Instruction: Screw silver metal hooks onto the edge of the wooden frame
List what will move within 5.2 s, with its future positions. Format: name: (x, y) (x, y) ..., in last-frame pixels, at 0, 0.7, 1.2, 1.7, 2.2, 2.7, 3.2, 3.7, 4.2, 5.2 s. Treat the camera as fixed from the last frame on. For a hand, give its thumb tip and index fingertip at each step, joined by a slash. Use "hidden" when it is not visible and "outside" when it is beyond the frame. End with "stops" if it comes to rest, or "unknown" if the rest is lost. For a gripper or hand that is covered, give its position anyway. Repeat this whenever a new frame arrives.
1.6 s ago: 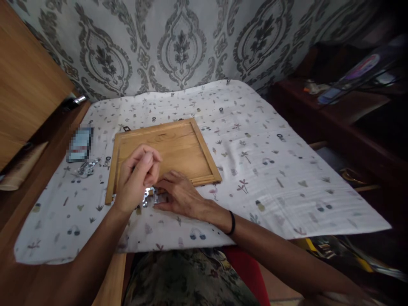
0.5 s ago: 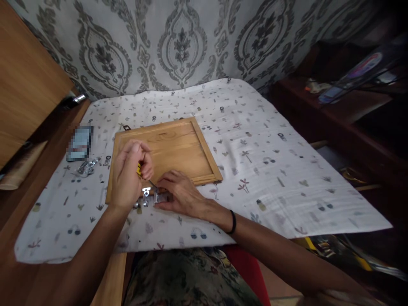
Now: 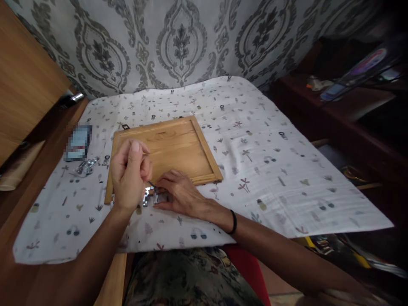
yellow and black screwdriver: (142, 179) (143, 184) (143, 177) (144, 182) (145, 186) (145, 189) (143, 185) (141, 181) (151, 179) (140, 181)
left hand: (141, 137)/(148, 156) (136, 143)/(140, 156) (155, 146)/(155, 158) (140, 151)/(141, 165) (140, 151)/(142, 164) (141, 151)/(142, 165) (153, 151)/(154, 161) (134, 144)/(141, 154) (160, 154)/(163, 168) (168, 165)/(172, 171)

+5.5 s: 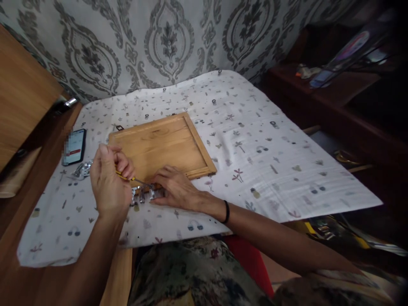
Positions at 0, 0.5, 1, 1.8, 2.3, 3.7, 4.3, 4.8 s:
yellow and black screwdriver: (127, 177) (139, 173) (139, 182) (141, 180) (141, 178) (140, 173) (131, 176) (131, 176)
left hand: (107, 137)/(122, 152) (139, 146)/(142, 161) (132, 155)/(140, 165) (129, 163)/(147, 165) (139, 150)/(142, 159) (140, 147)/(144, 162) (118, 145)/(125, 161) (116, 145)/(124, 161)

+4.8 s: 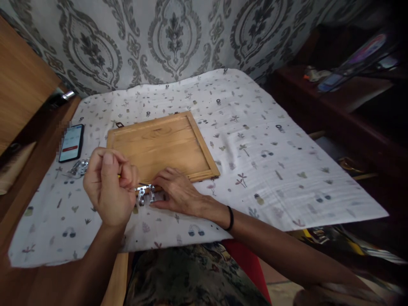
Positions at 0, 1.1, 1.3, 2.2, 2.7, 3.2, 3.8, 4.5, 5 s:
yellow and black screwdriver: (132, 182) (134, 183) (135, 183) (132, 176) (131, 170) (129, 165) stops
left hand: (116, 147)/(124, 164) (120, 147)/(128, 165) (120, 146)/(129, 165) (137, 153)/(139, 157) (126, 144)/(128, 151) (133, 142)/(131, 146) (119, 135)/(133, 151) (130, 137)/(136, 154) (135, 135)/(138, 150)

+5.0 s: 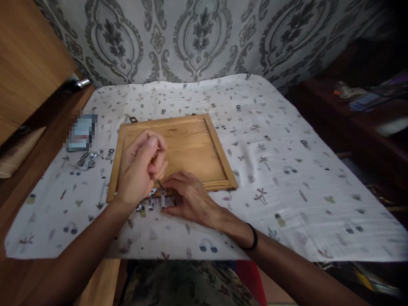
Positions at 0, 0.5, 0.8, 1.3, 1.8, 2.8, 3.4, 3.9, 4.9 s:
yellow and black screwdriver: (153, 168) (156, 175) (155, 172) (157, 170) (156, 171) (136, 170) (145, 177) (155, 188) (155, 170)
left hand: (164, 135)/(164, 152) (174, 149)/(173, 163) (163, 139)/(169, 153) (170, 140)/(170, 157) (171, 145)/(170, 159) (151, 140)/(156, 155) (152, 148)/(158, 163) (162, 160)/(170, 174) (168, 166)/(169, 166)

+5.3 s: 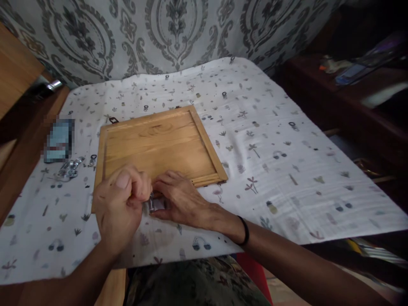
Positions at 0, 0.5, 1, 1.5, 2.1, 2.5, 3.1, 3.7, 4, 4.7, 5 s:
yellow and black screwdriver: (135, 195) (125, 194) (129, 199) (103, 202) (120, 194) (122, 192) (120, 187) (130, 197) (132, 194) (123, 193) (116, 196)
left hand: (137, 160)/(135, 200) (127, 169)/(129, 203) (129, 157)/(130, 200) (112, 167)/(104, 211) (125, 163)/(123, 197) (128, 160)/(124, 198) (124, 160)/(128, 185) (126, 164)/(129, 200) (138, 149)/(126, 195) (114, 147)/(103, 193) (101, 145)/(94, 195)

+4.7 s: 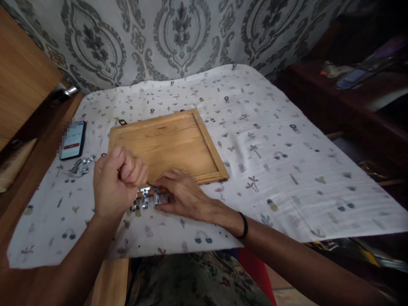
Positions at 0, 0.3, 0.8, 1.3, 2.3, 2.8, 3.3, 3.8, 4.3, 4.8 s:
yellow and black screwdriver: (135, 179) (130, 181) (133, 181) (134, 184) (136, 178) (139, 173) (120, 177) (123, 190) hidden hidden
left hand: (131, 139)/(118, 180) (121, 137)/(111, 181) (133, 144)/(121, 184) (133, 155)/(123, 191) (135, 139)/(136, 181) (146, 135)/(132, 178) (122, 134)/(109, 184) (126, 152)/(117, 193) (143, 155)/(131, 196) (144, 168)/(128, 197)

